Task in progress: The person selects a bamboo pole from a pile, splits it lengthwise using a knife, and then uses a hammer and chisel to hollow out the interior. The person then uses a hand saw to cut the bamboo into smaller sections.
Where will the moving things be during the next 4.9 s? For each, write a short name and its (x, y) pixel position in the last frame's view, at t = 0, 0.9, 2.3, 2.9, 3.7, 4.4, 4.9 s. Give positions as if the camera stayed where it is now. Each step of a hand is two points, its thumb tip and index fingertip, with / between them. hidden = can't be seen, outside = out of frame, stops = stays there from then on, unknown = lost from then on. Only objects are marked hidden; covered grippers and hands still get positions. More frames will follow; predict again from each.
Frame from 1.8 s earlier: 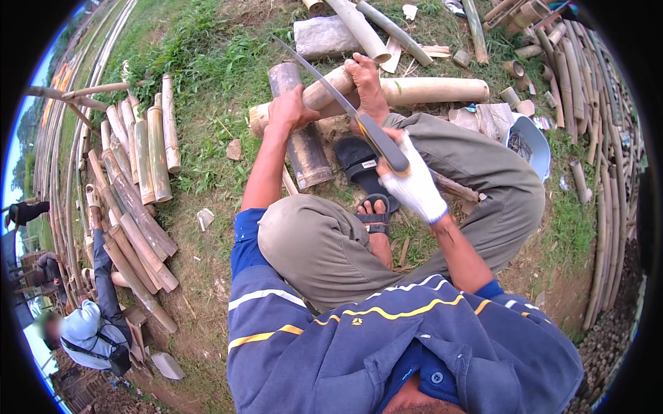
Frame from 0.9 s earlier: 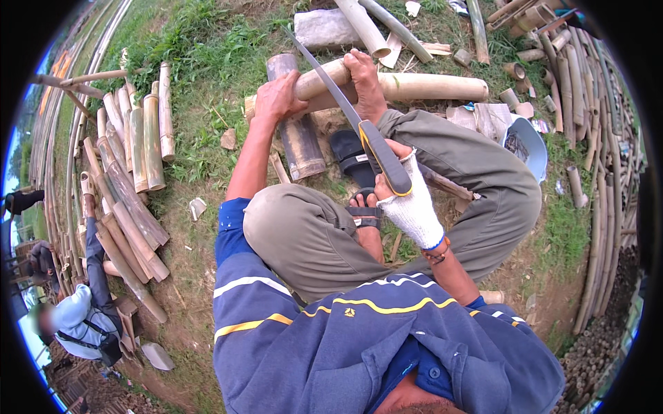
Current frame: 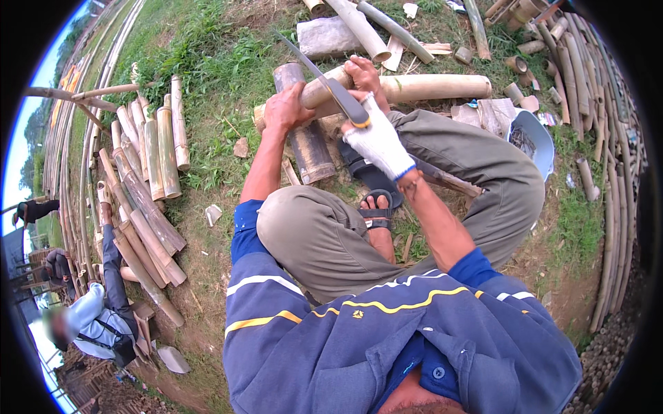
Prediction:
hand saw with black and yellow handle: (323, 80) (373, 149) (320, 70) (325, 84) (372, 148) (337, 88) (349, 113)
right hand: (344, 122)/(346, 94) (405, 214)/(401, 178) (346, 125)/(348, 98) (353, 138)/(353, 109) (406, 204)/(401, 170) (367, 142)/(369, 113) (383, 167)/(382, 135)

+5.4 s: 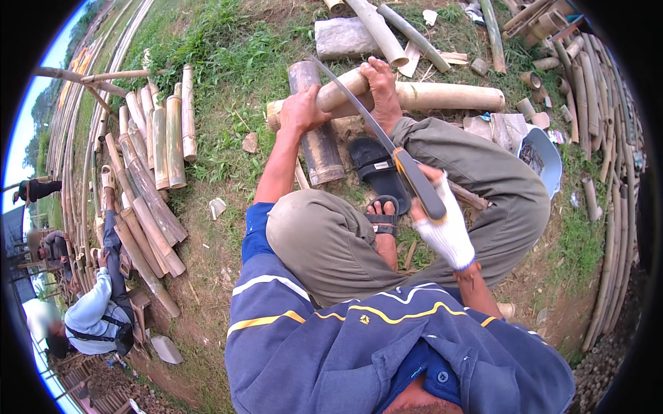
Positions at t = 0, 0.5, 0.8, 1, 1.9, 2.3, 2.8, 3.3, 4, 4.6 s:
hand saw with black and yellow handle: (384, 140) (391, 153) (357, 98) (397, 167) (351, 95) (344, 70) (341, 70) (343, 82) (351, 100) (376, 128)
right hand: (409, 197)/(410, 162) (417, 211)/(415, 178) (381, 150)/(385, 122) (421, 221)/(422, 185) (378, 147)/(381, 119) (366, 118)/(369, 97) (367, 120)/(370, 95) (378, 134)/(380, 109) (387, 152)/(388, 124) (403, 186)/(402, 151)

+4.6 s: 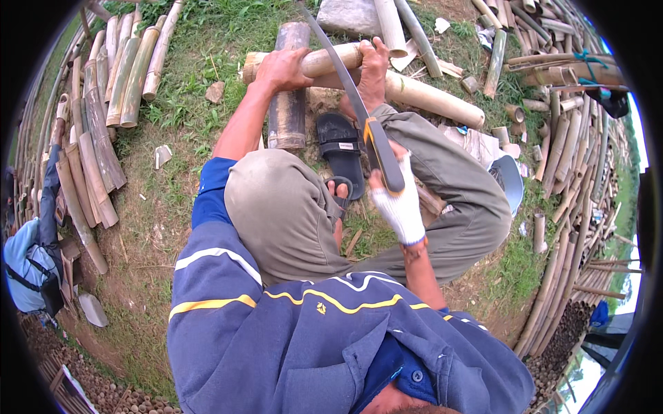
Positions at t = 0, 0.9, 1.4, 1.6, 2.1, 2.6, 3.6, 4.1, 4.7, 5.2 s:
hand saw with black and yellow handle: (358, 106) (340, 51) (342, 57) (349, 91) (332, 57) (352, 62) (369, 159) (371, 141) (371, 151) (341, 89)
left hand: (306, 78)/(305, 50) (315, 79)/(310, 51) (314, 79)/(311, 52) (308, 76)/(306, 50) (310, 83)/(308, 56) (314, 77)/(307, 49) (310, 83)/(301, 63) (311, 77)/(301, 56) stops
right hand: (369, 171)/(378, 136) (352, 110)/(357, 88) (359, 115)/(368, 90) (365, 153)/(375, 123) (344, 105)/(354, 78) (376, 120)/(382, 95) (379, 221)/(390, 184) (387, 208)/(398, 172) (385, 209)/(392, 173) (358, 147)/(365, 116)

